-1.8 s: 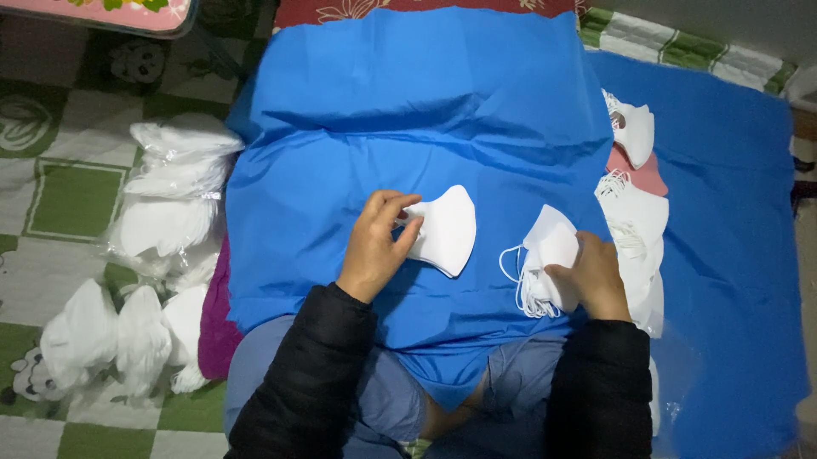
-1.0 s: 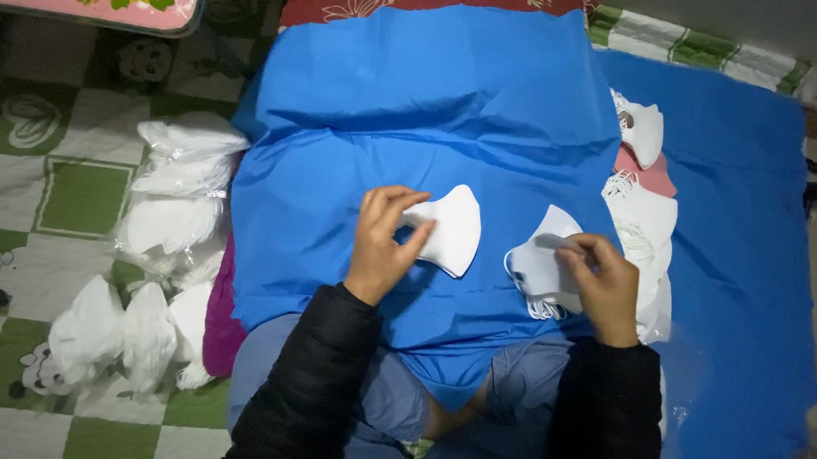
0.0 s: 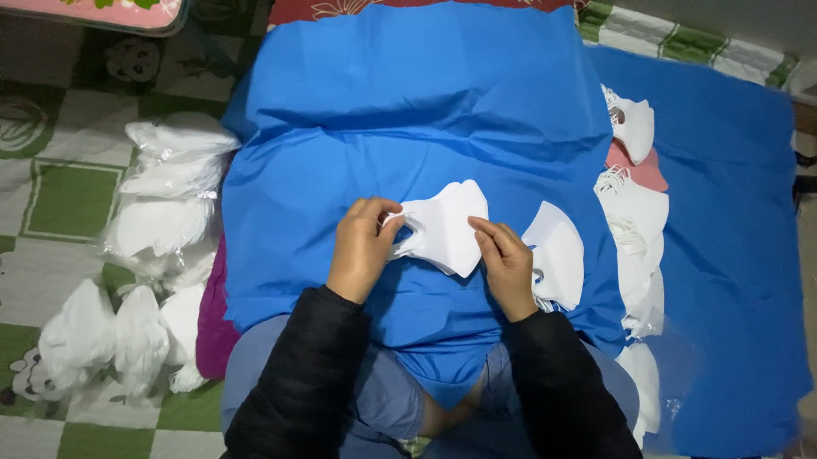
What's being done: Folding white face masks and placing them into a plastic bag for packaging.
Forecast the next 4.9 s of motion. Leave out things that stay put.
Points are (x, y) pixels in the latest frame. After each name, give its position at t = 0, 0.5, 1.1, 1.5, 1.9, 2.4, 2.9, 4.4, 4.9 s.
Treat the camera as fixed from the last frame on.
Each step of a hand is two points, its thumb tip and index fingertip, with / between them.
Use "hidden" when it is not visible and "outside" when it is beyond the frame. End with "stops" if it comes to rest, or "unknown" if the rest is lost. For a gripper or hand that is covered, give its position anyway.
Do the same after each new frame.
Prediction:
white face mask: (558, 258) (558, 258) (558, 258) (558, 258) (558, 258) (554, 255) (554, 250) (444, 225) (440, 227)
left hand: (401, 221)/(400, 210) (393, 223)/(391, 206) (385, 224)/(387, 212) (400, 233)/(390, 200) (410, 207)/(410, 181) (415, 211)/(417, 189) (416, 212)/(418, 190) (400, 228)/(400, 204) (384, 227)/(387, 210)
right hand: (479, 233)/(471, 218) (473, 230)/(467, 213) (465, 235)/(462, 212) (507, 234)/(517, 205) (554, 268)/(585, 235) (548, 264)/(577, 234) (549, 262)/(578, 229) (472, 236)/(470, 211) (466, 237)/(458, 218)

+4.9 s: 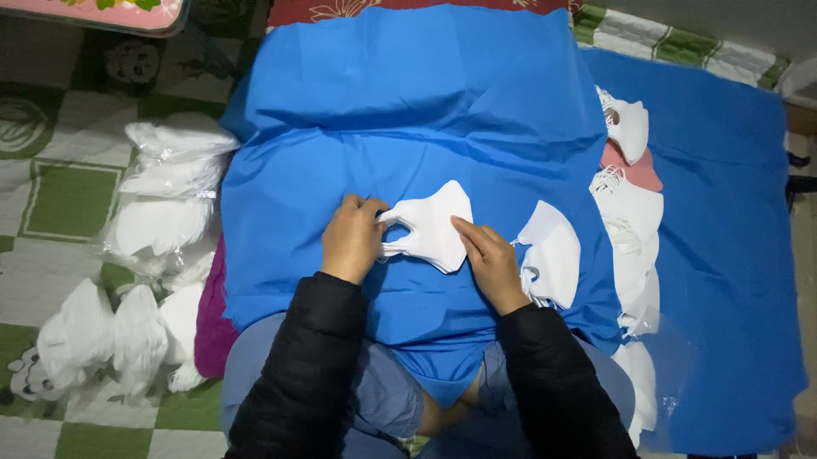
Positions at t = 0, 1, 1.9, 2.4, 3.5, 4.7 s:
white face mask: (554, 256) (551, 257) (543, 252) (483, 256) (442, 227) (429, 216)
left hand: (380, 227)/(383, 210) (404, 213)/(401, 189) (413, 213)/(416, 196) (458, 261)/(458, 251) (392, 226)/(394, 207) (397, 236)/(387, 207)
right hand: (462, 237)/(453, 218) (543, 265)/(572, 232) (564, 248)/(573, 213) (515, 257)/(527, 215) (475, 238)/(488, 206) (492, 238)/(493, 214)

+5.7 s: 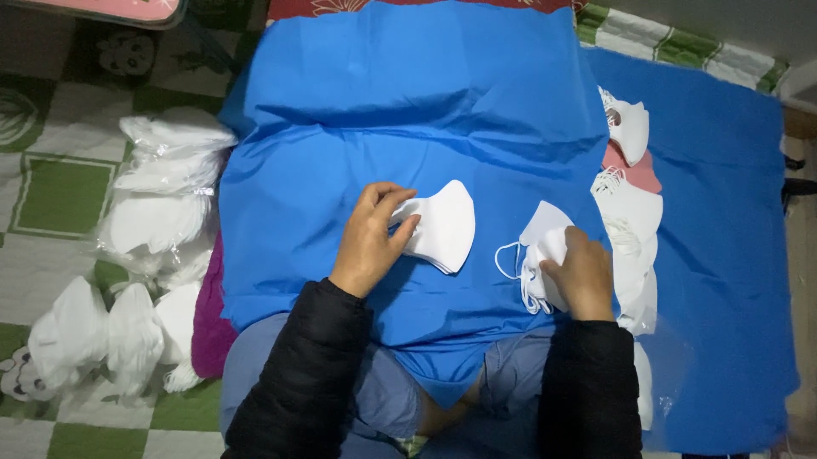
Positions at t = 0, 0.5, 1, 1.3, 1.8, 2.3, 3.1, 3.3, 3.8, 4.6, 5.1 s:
white face mask: (550, 254) (514, 278) (468, 245) (453, 230) (442, 225) stops
white face mask: hidden hidden hidden (557, 255) (557, 255) (557, 255) (557, 255) (557, 255) (550, 257) (542, 250) (553, 264)
left hand: (417, 219)/(413, 195) (470, 284)/(468, 223) (436, 246)/(428, 228) (401, 224)/(402, 210) (394, 225)/(394, 206) (383, 230)/(387, 208) (399, 230)/(384, 200) (408, 219)/(401, 188) (410, 214)/(407, 189) (409, 213)/(407, 189) (435, 225)/(431, 196)
right hand: (544, 265)/(567, 237) (519, 282)/(532, 234) (502, 247)/(522, 207) (483, 229)/(481, 210) (477, 228)/(470, 206) (470, 231)/(458, 211) (539, 231)/(548, 209) (561, 265)/(587, 236) (541, 263)/(571, 230) (540, 259)/(567, 225) (571, 257)/(574, 248)

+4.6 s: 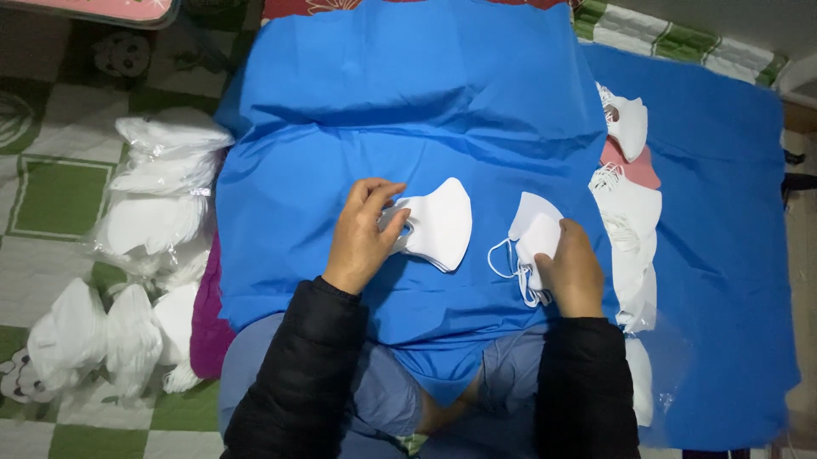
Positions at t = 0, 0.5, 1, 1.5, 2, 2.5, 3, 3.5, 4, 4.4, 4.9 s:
white face mask: (540, 249) (551, 263) (462, 238) (457, 220) (438, 223) stops
left hand: (407, 212)/(404, 188) (432, 223)/(428, 195) (438, 238)/(435, 231) (406, 224)/(404, 203) (390, 223)/(390, 203) (386, 221)/(386, 204) (400, 226)/(388, 195) (408, 212)/(403, 188) (411, 215)/(406, 190) (409, 215)/(406, 190) (422, 220)/(421, 195)
right hand: (539, 257)/(566, 223) (569, 255)/(573, 246) (490, 255)/(494, 230) (484, 237)/(500, 204) (468, 237)/(472, 209) (461, 240)/(462, 216) (498, 236)/(501, 210) (537, 261)/(563, 231) (534, 260)/(560, 231) (535, 259)/(560, 230) (559, 254)/(566, 238)

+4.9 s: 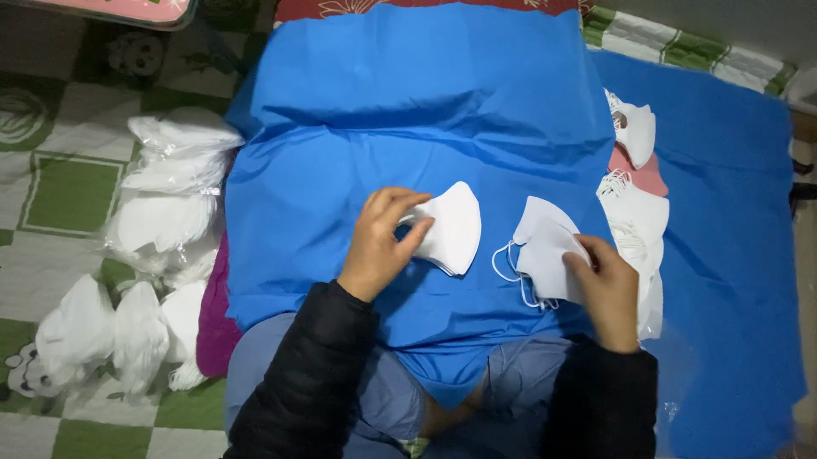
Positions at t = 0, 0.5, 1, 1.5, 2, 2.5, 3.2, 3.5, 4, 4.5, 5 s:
white face mask: (553, 260) (496, 252) (466, 237) (453, 228) (445, 227) hidden hidden hidden hidden hidden hidden
stack of white face masks: (449, 231) (449, 231) (449, 231) (449, 231) (449, 231) (451, 229) (459, 259) (464, 257) (465, 256) (465, 258) (446, 277)
left hand: (431, 222)/(430, 197) (446, 244)/(448, 228) (415, 216)/(419, 208) (410, 217)/(415, 207) (409, 226)/(408, 201) (422, 222)/(402, 198) (454, 286)/(449, 235) (442, 278)/(445, 228) (442, 265)/(448, 229) (450, 256)/(453, 243) (437, 288)/(427, 249)
right hand: (567, 258)/(574, 242) (528, 255)/(547, 216) (495, 244)/(511, 208) (480, 232)/(476, 211) (469, 231)/(469, 210) (460, 233)/(496, 206) (459, 283)/(477, 226) (449, 287)/(482, 227) (457, 280)/(494, 221) (463, 284)/(488, 222) (462, 286)/(461, 261)

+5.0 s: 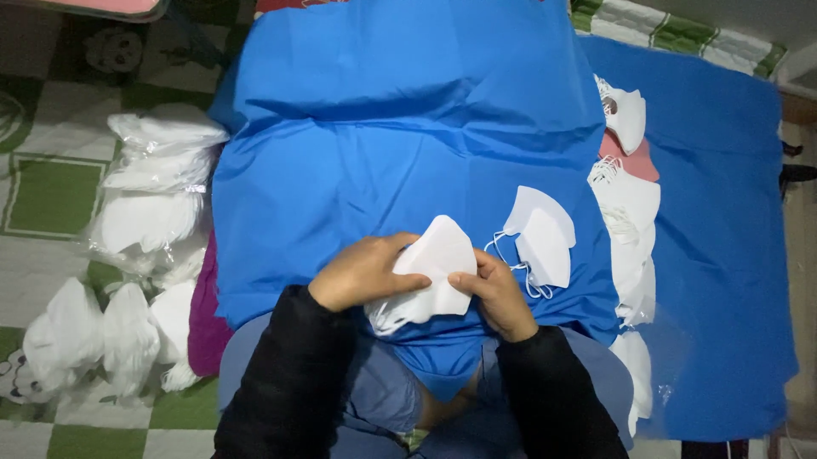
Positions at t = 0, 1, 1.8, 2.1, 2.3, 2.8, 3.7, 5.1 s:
stack of white face masks: (431, 270) (436, 259) (436, 266) (436, 266) (436, 266) (436, 266) (422, 253) (412, 232)
clear plastic bag: (660, 352) (656, 359) (682, 272) (500, 187) (444, 163) (395, 167) (421, 166) (401, 165)
left hand: (426, 282)/(416, 244) (415, 258)/(403, 245) (442, 234)/(430, 196) (419, 233)/(443, 184) (436, 234)/(397, 163) (381, 201)/(373, 179) (407, 208)/(392, 209) (391, 219)/(362, 180)
right hand: (452, 280)/(451, 255) (638, 392)/(644, 406) (751, 335)/(797, 303) (572, 231)/(611, 204) (511, 210)/(550, 183) (460, 243)/(490, 206) (434, 250)/(439, 218) (437, 234)/(416, 206)

